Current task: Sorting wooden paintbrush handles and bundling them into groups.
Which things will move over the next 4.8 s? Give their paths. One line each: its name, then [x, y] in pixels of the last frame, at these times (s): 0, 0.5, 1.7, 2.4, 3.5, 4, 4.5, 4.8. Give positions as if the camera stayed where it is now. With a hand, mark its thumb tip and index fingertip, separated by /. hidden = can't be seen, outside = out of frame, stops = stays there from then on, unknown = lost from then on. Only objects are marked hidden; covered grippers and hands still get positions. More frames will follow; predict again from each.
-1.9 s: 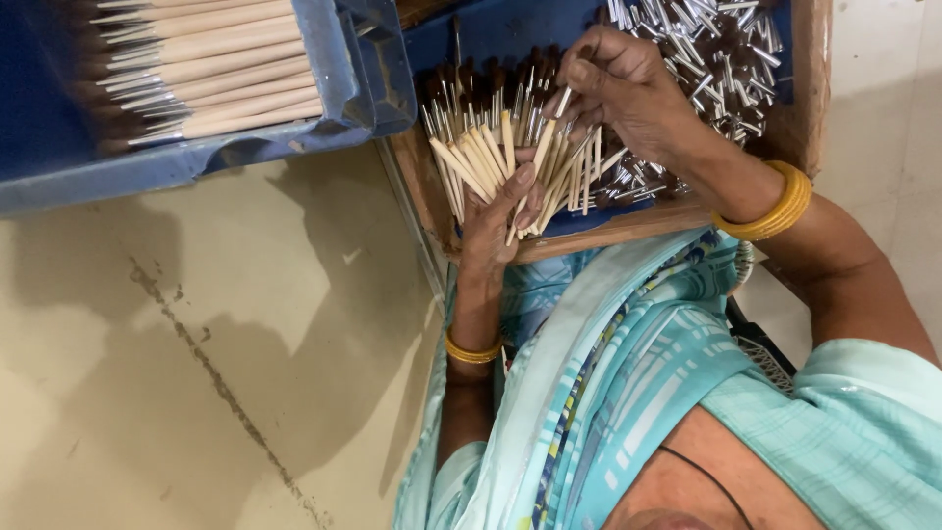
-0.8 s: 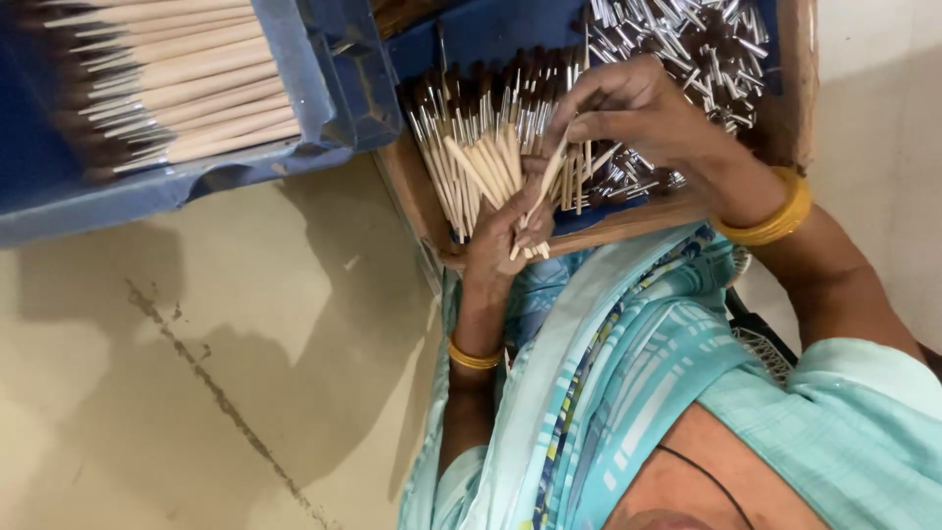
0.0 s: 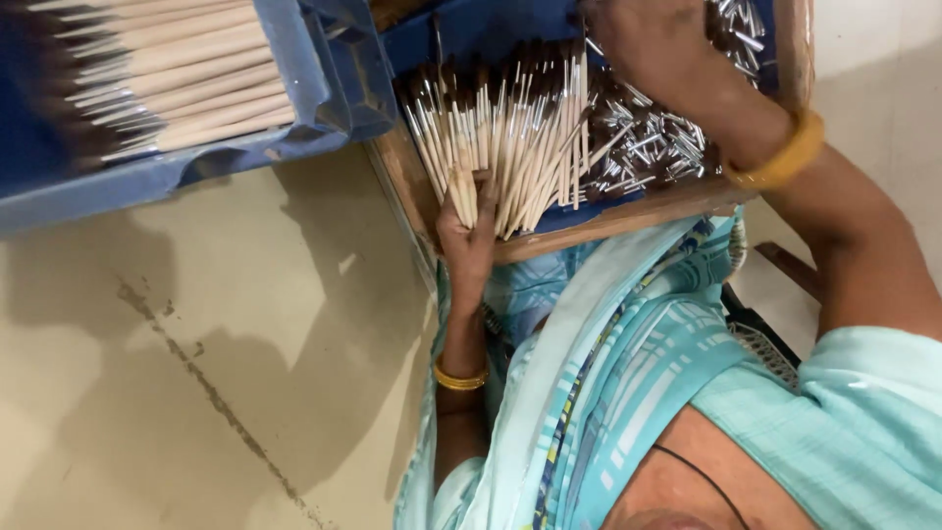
bundle of wooden handles: [464, 196] [463, 173] [471, 185] [488, 176] [479, 165] [498, 189] [472, 170] [487, 153]
left hand: [490, 200]/[489, 181] [492, 176]/[494, 163] [492, 187]/[493, 164] [527, 173]/[526, 155] [517, 168]/[527, 145] [504, 193]/[501, 160] [500, 176]/[503, 159] [518, 165]/[528, 143]
right hand: [606, 11]/[598, 8] outside [560, 20]/[568, 25] [541, 107]/[548, 109] [554, 79]/[555, 83] [570, 80]/[568, 70] unknown

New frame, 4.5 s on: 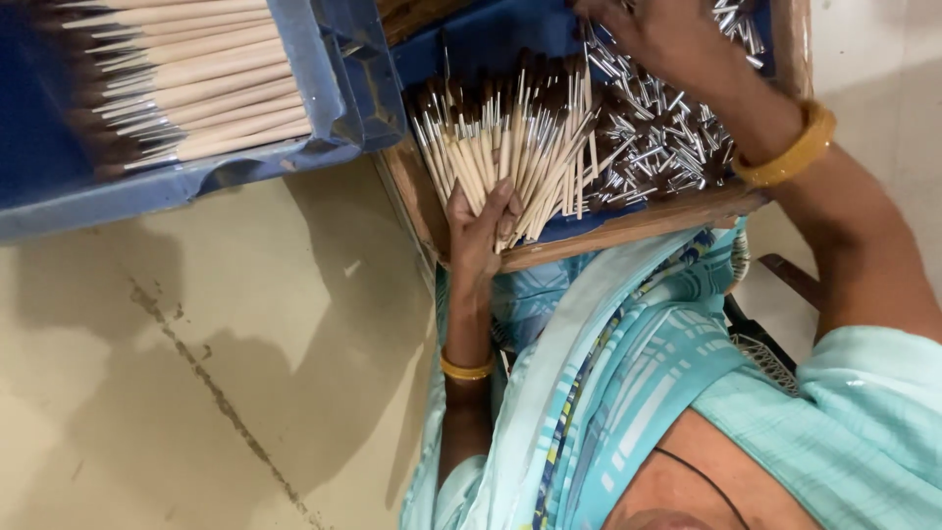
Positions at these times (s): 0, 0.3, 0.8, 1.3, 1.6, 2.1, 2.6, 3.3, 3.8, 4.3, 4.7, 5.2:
bundle of wooden handles: [474, 175] [490, 158] [500, 159] [520, 193] [470, 185] [490, 155] [543, 182] [480, 176] [492, 162] [480, 186] [485, 168] [484, 171]
wooden paintbrush handle: hidden hidden hidden hidden hidden hidden hidden hidden [544, 152] [529, 117] [529, 117] hidden
left hand: [502, 181]/[505, 165] [520, 171]/[530, 149] [525, 176]/[538, 159] [514, 200]/[510, 172] [490, 200]/[494, 187] [520, 170]/[535, 149] [541, 190]/[536, 157] [505, 186]/[506, 163] [528, 171]/[542, 151] [498, 193]/[487, 170] [508, 178]/[515, 158] [525, 181]/[532, 157]

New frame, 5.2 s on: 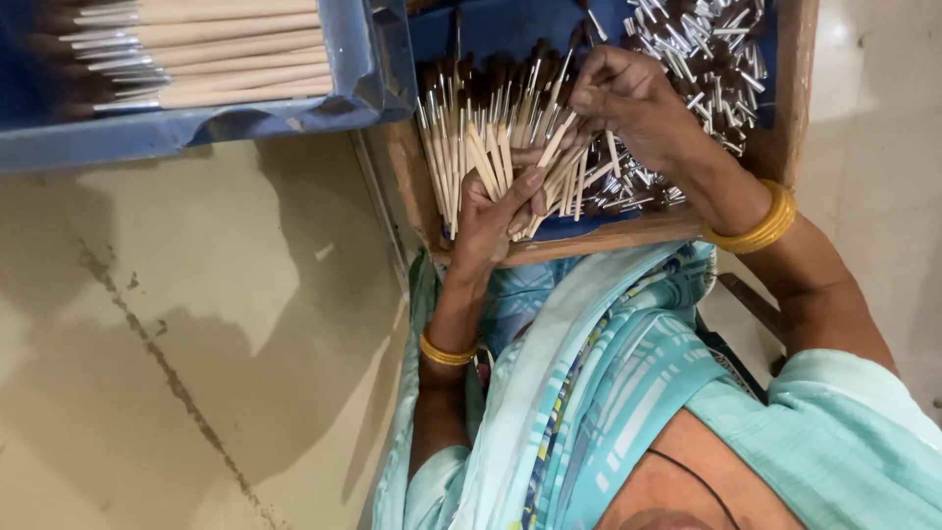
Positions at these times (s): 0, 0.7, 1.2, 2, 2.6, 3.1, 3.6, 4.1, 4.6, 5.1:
bundle of wooden handles: [490, 162] [536, 185] [460, 189] [509, 180] [462, 174] [495, 162] [473, 184] [488, 161] [511, 171] [503, 168]
wooden paintbrush handle: hidden hidden hidden [536, 147] [553, 72] stops
left hand: [531, 176]/[540, 154] [521, 195]/[525, 158] [474, 193]/[478, 167] [528, 176]/[527, 152] [475, 186]/[481, 178] [519, 171]/[533, 147] [487, 188]/[486, 169] [507, 175]/[524, 149] [535, 174]/[534, 152] [536, 175]/[537, 153]
right hand: [582, 96]/[583, 99] [566, 115]/[566, 122] [565, 39]/[569, 31] [553, 112]/[552, 116] [588, 1]/outside [571, 95]/[568, 96] [581, 37]/[591, 18] [567, 77]/[562, 81] [564, 102]/[567, 106] [558, 103]/[559, 102]

